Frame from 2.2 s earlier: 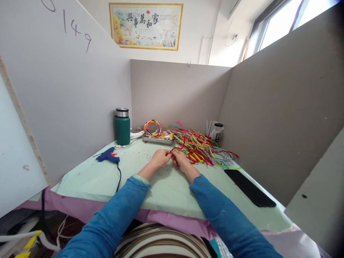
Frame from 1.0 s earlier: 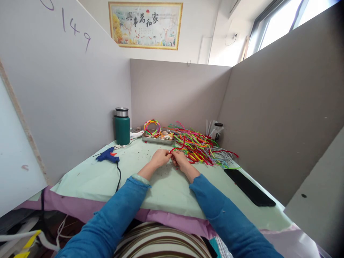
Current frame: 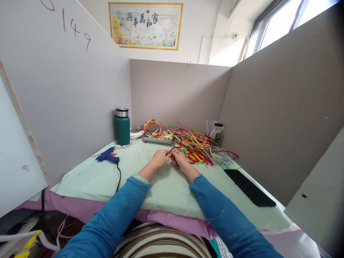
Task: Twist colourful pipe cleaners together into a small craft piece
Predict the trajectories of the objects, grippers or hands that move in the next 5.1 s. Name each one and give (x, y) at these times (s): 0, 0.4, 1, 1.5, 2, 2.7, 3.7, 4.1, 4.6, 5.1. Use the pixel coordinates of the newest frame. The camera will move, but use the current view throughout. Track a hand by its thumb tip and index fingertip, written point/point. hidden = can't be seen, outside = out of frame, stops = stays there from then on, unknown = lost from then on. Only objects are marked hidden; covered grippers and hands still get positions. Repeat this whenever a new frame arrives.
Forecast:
left hand: (170, 154)/(170, 158) (170, 154)/(169, 158) (171, 152)/(169, 158) (169, 153)/(169, 157) (170, 152)/(169, 156) (169, 152)/(169, 155) (168, 150)/(169, 155) (167, 151)/(169, 155) (167, 151)/(168, 149) (168, 150)/(168, 150)

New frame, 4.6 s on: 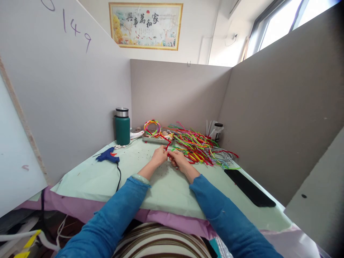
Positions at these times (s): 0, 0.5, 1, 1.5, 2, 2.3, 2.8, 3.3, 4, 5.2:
red and green pipe cleaners: (168, 145) (169, 146) (170, 146) (172, 146) (173, 146) (173, 147) stops

